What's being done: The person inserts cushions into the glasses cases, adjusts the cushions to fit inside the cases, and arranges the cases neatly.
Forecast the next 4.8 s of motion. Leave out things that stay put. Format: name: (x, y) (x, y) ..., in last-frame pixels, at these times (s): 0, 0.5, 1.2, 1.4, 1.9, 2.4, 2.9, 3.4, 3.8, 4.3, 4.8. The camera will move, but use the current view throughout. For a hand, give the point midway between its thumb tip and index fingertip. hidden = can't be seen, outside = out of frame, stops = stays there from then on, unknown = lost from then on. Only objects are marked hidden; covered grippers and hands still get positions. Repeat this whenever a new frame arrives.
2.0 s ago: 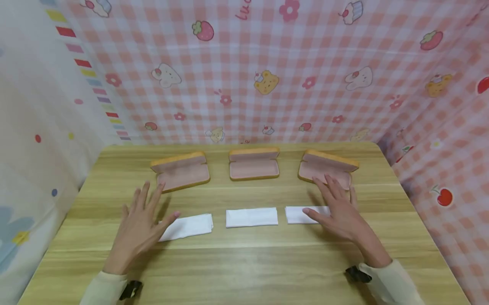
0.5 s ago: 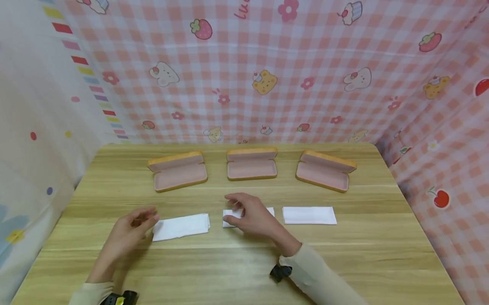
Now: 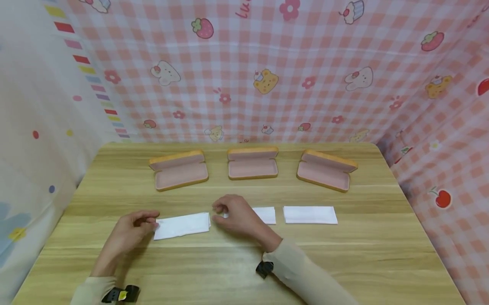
folded white cloth: (182, 225) (182, 225) (182, 225) (182, 225) (182, 227) (182, 225) (182, 228) (179, 216) (179, 213) (180, 206) (181, 197)
left hand: (161, 216) (162, 219) (162, 219) (163, 220) (163, 222) (162, 220) (164, 226) (160, 216) (160, 209) (160, 204) (160, 195)
right hand: (213, 210) (210, 213) (208, 211) (209, 211) (210, 211) (207, 209) (204, 213) (200, 204) (201, 199) (204, 194) (205, 186)

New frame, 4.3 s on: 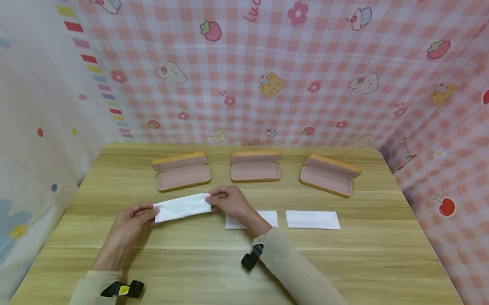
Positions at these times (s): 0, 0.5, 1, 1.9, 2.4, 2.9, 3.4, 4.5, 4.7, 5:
folded white cloth: (183, 208) (184, 198) (182, 189) (181, 177) (182, 178) stops
left hand: (162, 204) (162, 196) (162, 188) (161, 176) (162, 176) (163, 175) (163, 177) (157, 168) stops
right hand: (207, 196) (208, 187) (205, 179) (202, 168) (202, 168) (204, 168) (206, 169) (204, 159) stops

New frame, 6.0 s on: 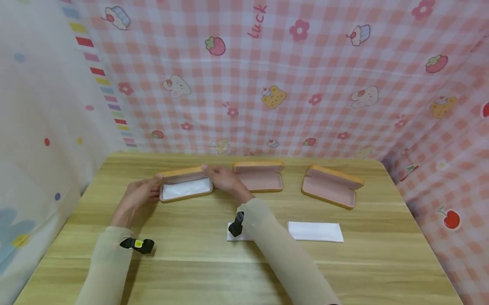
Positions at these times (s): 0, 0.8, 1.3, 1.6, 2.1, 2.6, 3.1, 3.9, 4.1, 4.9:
left hand: (162, 176) (163, 180) (165, 185) (165, 188) (166, 189) (166, 190) (162, 183) (172, 186) (180, 190) (213, 206)
right hand: (207, 172) (207, 170) (207, 183) (207, 180) (209, 180) (208, 179) (207, 180) (219, 182) (226, 183) (256, 193)

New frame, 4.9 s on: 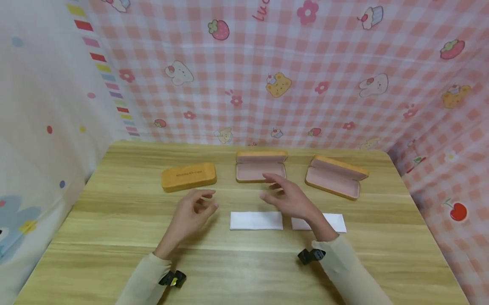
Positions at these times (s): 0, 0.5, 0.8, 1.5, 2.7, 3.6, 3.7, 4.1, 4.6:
folded white cloth: (257, 220) (257, 220) (257, 220) (257, 221) (258, 221) (257, 211) (257, 210) (257, 202) (259, 193)
left hand: (216, 197) (227, 205) (231, 208) (233, 216) (234, 216) (233, 206) (232, 205) (233, 198) (234, 189)
right hand: (260, 184) (272, 200) (274, 208) (276, 212) (276, 213) (275, 201) (276, 200) (277, 195) (279, 185)

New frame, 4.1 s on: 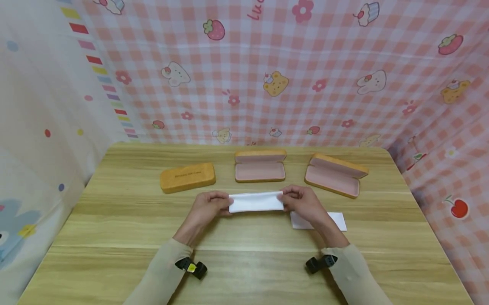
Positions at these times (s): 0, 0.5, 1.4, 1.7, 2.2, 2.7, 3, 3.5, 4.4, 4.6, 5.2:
folded white cloth: (256, 202) (258, 193) (261, 174) stops
left hand: (232, 198) (233, 189) (238, 172) (238, 167) (240, 168) (240, 168) (240, 168) (235, 165) (237, 156) stops
right hand: (276, 195) (278, 185) (280, 168) (279, 165) (278, 165) (277, 166) (278, 166) (279, 167) (280, 154) stops

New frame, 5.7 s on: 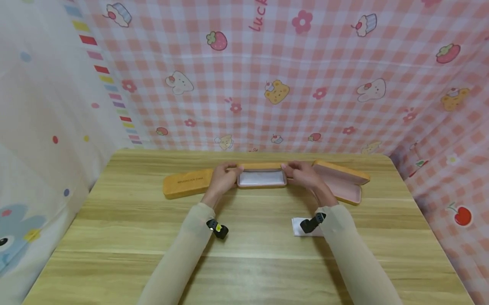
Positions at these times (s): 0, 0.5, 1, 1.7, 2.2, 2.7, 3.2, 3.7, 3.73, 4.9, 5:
folded white cloth: (299, 226) (299, 226) (299, 226) (299, 226) (299, 226) (299, 226) (299, 226) (299, 226) (299, 226) (322, 232) (323, 233)
left hand: (240, 165) (239, 169) (239, 174) (239, 177) (238, 176) (252, 185) (277, 200) (290, 213) (291, 213) (294, 221) (294, 220)
right hand: (281, 164) (281, 167) (280, 172) (281, 175) (283, 175) (302, 179) (322, 192) (330, 215) (331, 216) (335, 219) (335, 219)

